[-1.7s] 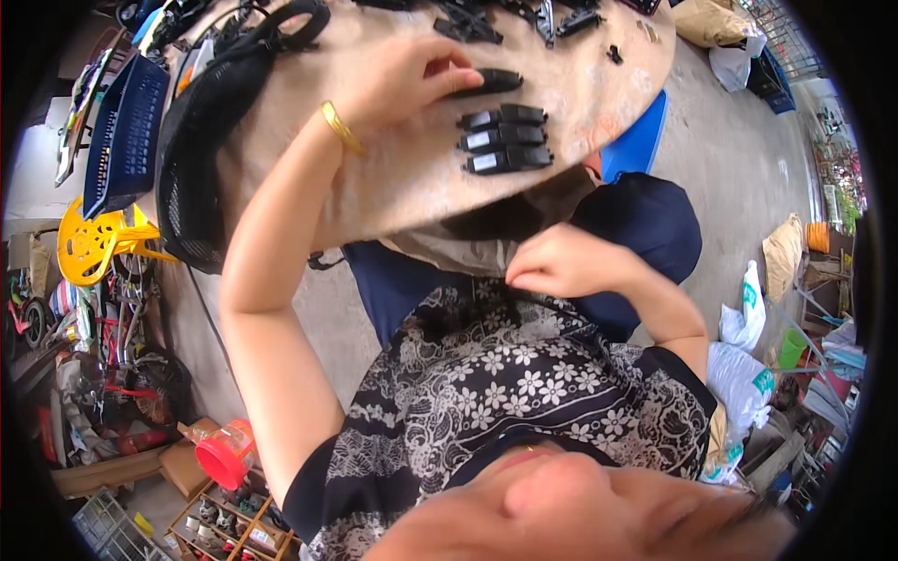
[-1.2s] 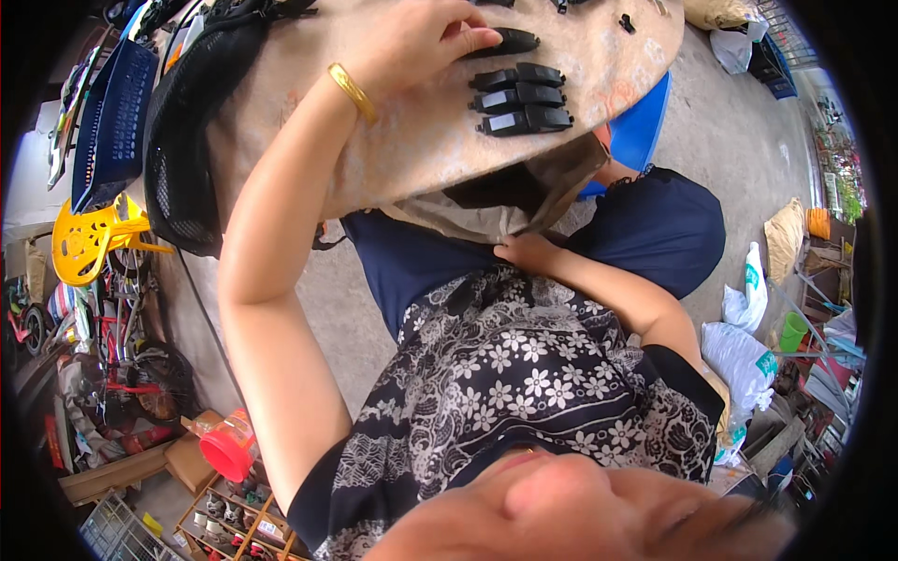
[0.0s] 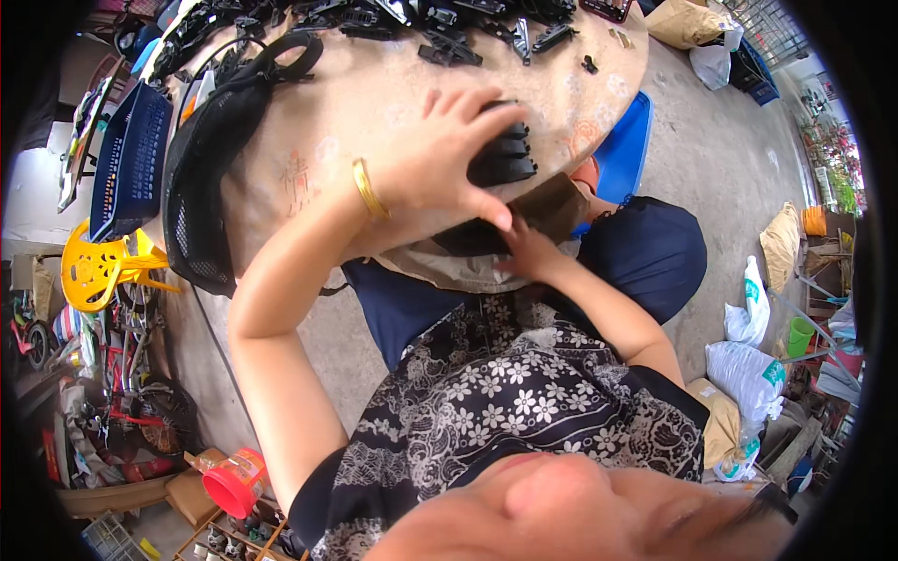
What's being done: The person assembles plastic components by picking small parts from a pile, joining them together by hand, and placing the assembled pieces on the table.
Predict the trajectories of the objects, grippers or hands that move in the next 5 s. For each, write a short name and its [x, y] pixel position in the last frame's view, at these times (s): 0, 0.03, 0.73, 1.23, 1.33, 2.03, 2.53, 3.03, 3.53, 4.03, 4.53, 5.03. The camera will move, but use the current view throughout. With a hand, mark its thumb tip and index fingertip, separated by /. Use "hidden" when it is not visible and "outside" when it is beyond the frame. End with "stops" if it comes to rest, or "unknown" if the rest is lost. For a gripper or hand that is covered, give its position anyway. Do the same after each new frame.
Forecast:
black plastic clip: hidden hidden hidden hidden hidden hidden hidden hidden hidden [497, 139] [477, 138] [488, 137]
brown sack: [484, 250] [483, 251] [509, 256] [495, 259] stops
left hand: [500, 214]/[520, 105] [501, 220]/[529, 118] [517, 258]/[532, 248] [420, 46]/[385, 16] [419, 47]/[375, 11] [475, 72]/[404, 12] [475, 95]/[424, 19] [446, 59]/[428, 14] [373, 30]/outside [494, 147]/[505, 127] [475, 142]/[493, 121] [463, 148]/[465, 128]
right hand: [497, 277]/[488, 237] [495, 284]/[486, 240] [529, 287]/[523, 277] [518, 4]/outside outside outside outside outside [519, 89]/[516, 63] [516, 59]/[504, 39] [514, 56]/[516, 42] [535, 125]/[523, 107]

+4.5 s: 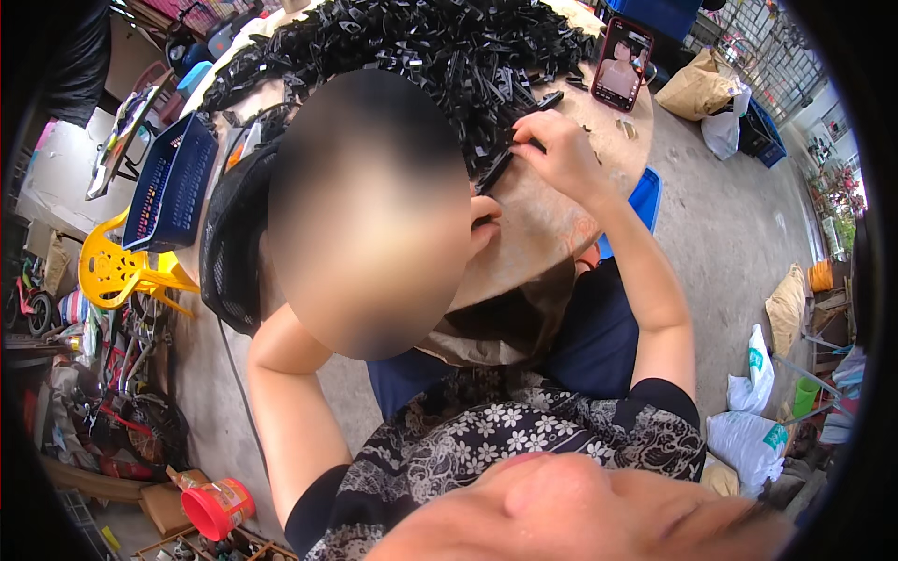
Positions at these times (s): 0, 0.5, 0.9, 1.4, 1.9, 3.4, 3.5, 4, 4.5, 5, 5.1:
black plastic clip: [481, 222] [491, 221] [489, 217] [489, 231] [489, 248] [489, 248] [489, 248] [489, 248] [485, 267] hidden hidden
black plastic clip: hidden [491, 170] [491, 170] [491, 170] [498, 182] [486, 213] [490, 211] [495, 215] [485, 247] hidden hidden
black plastic clip: hidden [418, 174] [418, 174] [418, 174] [418, 174] [418, 174] [418, 174] [418, 174] [431, 174] [462, 191] [465, 190]
left hand: [479, 225]/[496, 207] [469, 229]/[472, 211] [472, 230]/[469, 212] [472, 244]/[471, 224] [477, 197]/[484, 186] [479, 223]/[472, 208] [479, 223]/[472, 208] [481, 228]/[478, 212] [406, 176]/[399, 157] [442, 198]/[436, 183] [448, 198]/[439, 184]
right hand: [519, 149]/[521, 136] [530, 212]/[522, 196] [526, 216]/[521, 193] [508, 242]/[500, 222] [522, 134]/[521, 116] [517, 216]/[512, 200] [520, 217]/[513, 199] [520, 218]/[507, 198] [504, 271]/[492, 230] [524, 283]/[508, 252] [513, 229]/[502, 206]

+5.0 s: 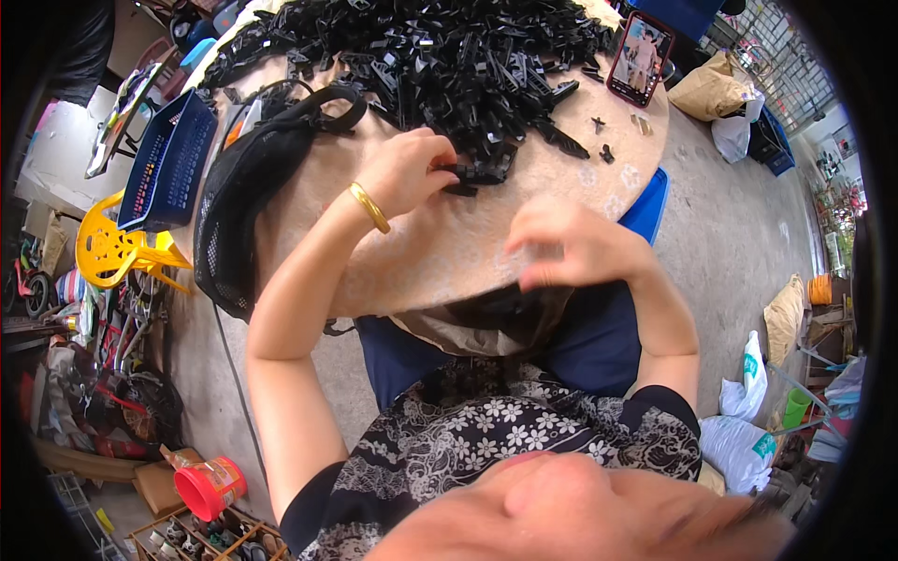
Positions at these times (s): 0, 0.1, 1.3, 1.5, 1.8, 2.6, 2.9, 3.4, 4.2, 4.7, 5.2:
black plastic clip: [470, 173] [474, 171] [497, 205] [496, 206] [504, 211] [501, 259] stops
black plastic clip: hidden hidden hidden hidden hidden [510, 184] [498, 215] [486, 214] [502, 209] [509, 213] [504, 246]
left hand: [449, 179]/[443, 162] [455, 178]/[446, 164] [477, 214]/[471, 198] [478, 215]/[472, 200] [483, 220]/[478, 204] [488, 212]/[491, 176] [470, 233]/[474, 212] [482, 230]/[496, 194] [484, 217]/[479, 200] [493, 224]/[485, 209] [421, 113]/[398, 93]
right hand: [529, 271]/[515, 238] [521, 214]/[511, 190] [548, 212]/[540, 191] [546, 212]/[538, 192] [530, 216]/[521, 200] [557, 196]/[545, 173] [504, 187]/[486, 168] [537, 188]/[527, 166] [545, 210]/[540, 191] [527, 222]/[521, 205] [523, 162]/[518, 143]

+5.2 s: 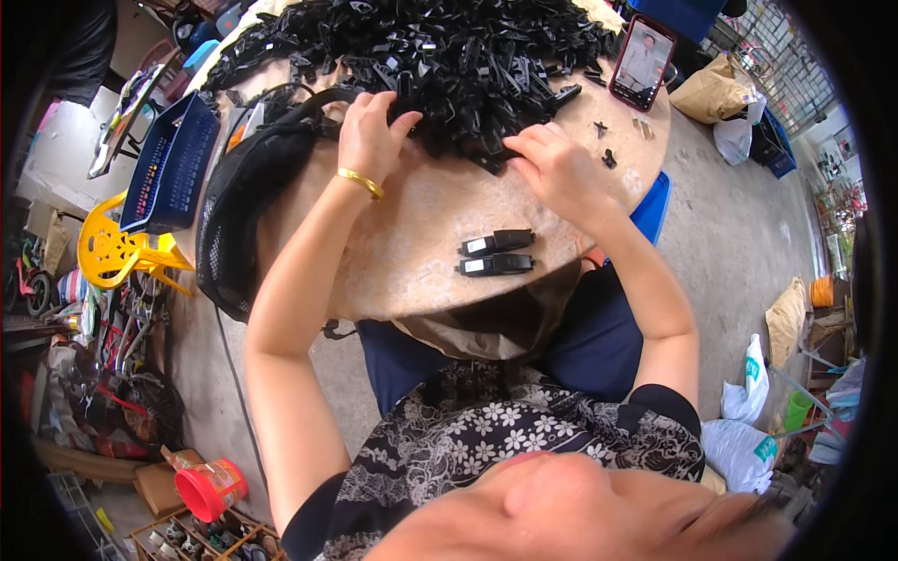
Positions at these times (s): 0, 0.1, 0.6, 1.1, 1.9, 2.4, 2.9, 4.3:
black plastic clip: hidden [409, 105] [465, 157] [497, 213] [506, 221] [503, 236] stops
black plastic clip: hidden hidden hidden hidden hidden [397, 120] [469, 184] [498, 197]
left hand: [416, 112]/[393, 93] [416, 118]/[398, 99] [447, 145]/[471, 144] [478, 215]/[481, 197] [489, 234]/[480, 220] [391, 132]/[402, 114] [465, 190]/[461, 174] [474, 208]/[468, 194]
right hand: [517, 163]/[513, 144] [521, 163]/[519, 146] [530, 194]/[534, 176] [532, 211]/[527, 191] [523, 229]/[526, 214] [506, 184]/[505, 160] [541, 176]/[539, 162] [535, 202]/[526, 183]

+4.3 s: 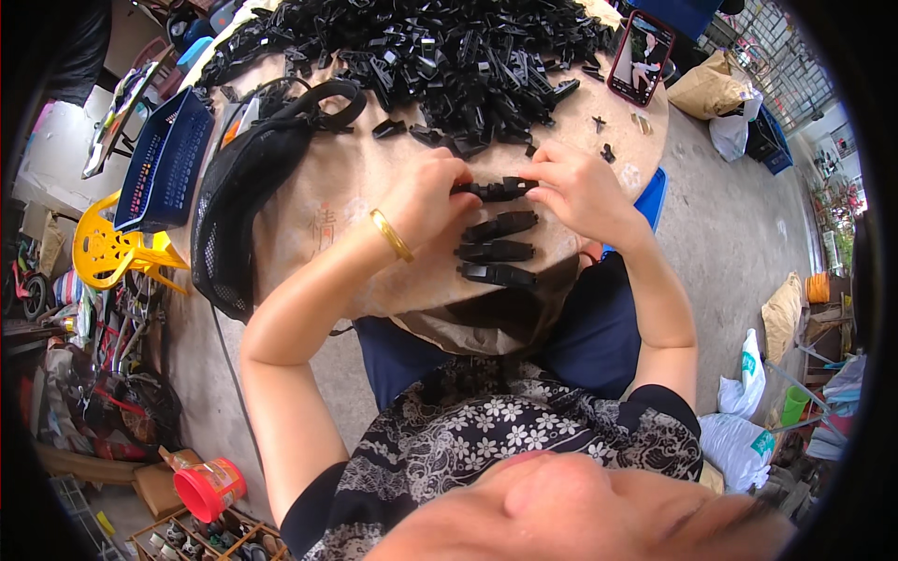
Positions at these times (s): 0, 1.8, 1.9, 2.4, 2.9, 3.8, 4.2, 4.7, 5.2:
black plastic clip: [497, 275] [497, 275] [497, 275] [497, 275] [497, 275] [497, 264] [520, 282] hidden hidden
black plastic clip: [495, 252] [495, 252] [495, 252] [495, 252] [495, 252] [505, 244] [527, 261] hidden hidden
black plastic clip: [500, 227] [500, 227] [500, 227] [500, 227] [500, 227] [495, 228] [517, 254] hidden hidden
black plastic clip: [494, 189] [502, 210] [502, 210] [502, 210] [502, 210] [483, 210] [507, 246] hidden hidden
black plastic clip: [438, 139] [464, 173] [483, 181] [490, 178] [491, 181] hidden hidden hidden hidden
black plastic clip: hidden hidden hidden hidden hidden hidden [449, 172] [463, 178] [481, 198]
left hand: [469, 201]/[463, 186] [442, 175]/[452, 158] [459, 185]/[462, 167] [467, 189]/[463, 174] [464, 191]/[456, 178] [441, 144]/[427, 110] [445, 157]/[455, 142] [445, 189]/[464, 165] [469, 211]/[467, 187]
right hand: [531, 194]/[522, 175] [523, 181]/[516, 164] [514, 179]/[506, 160] [512, 186]/[506, 169] [530, 181]/[527, 164] [509, 233]/[498, 194] [539, 284]/[527, 229] [537, 178]/[535, 157] [541, 170]/[531, 157]

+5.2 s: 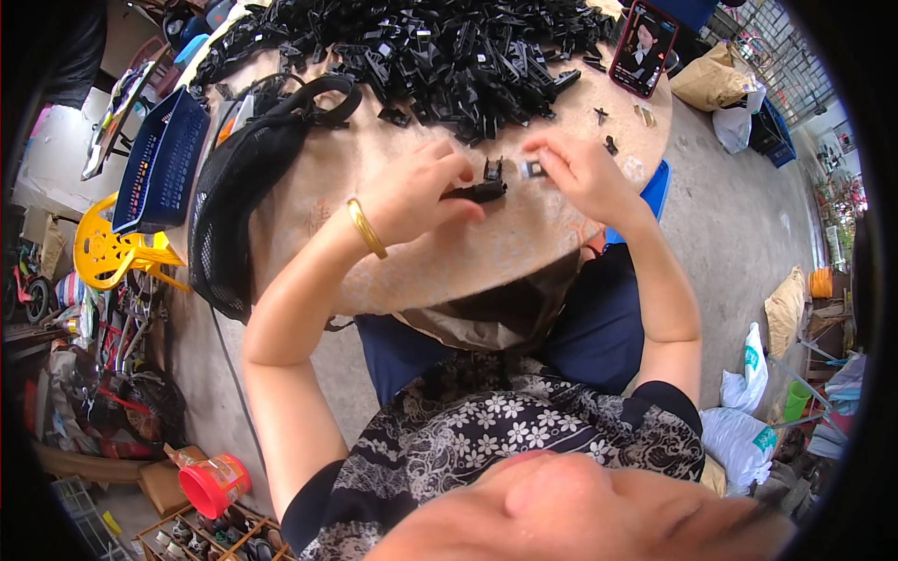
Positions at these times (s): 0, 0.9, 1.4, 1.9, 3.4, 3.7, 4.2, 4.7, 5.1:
black plastic clip: [477, 192] [494, 204] [491, 238] [489, 245] [489, 247] [510, 287] hidden hidden hidden
black plastic clip: hidden hidden hidden hidden hidden hidden [394, 97] [484, 227] [485, 219]
small black plastic piece: [492, 170] [492, 170] [492, 170] [492, 170] [492, 170] [492, 170] [492, 170] [505, 177] [535, 166]
left hand: [465, 205]/[462, 180] [480, 219]/[475, 201] [365, 62]/[338, 65] [315, 37]/[263, 63] [375, 45]/[352, 50] [391, 72]/[373, 73] [400, 102]/[394, 92] [476, 207]/[481, 201] [472, 231]/[472, 207]
right hand: [539, 163]/[528, 149] [514, 216]/[504, 194] [514, 247]/[511, 227] [518, 254]/[512, 231] [511, 254]/[501, 232] [541, 286]/[525, 267] [519, 239]/[512, 216] [509, 185]/[511, 166] [538, 172]/[537, 147]

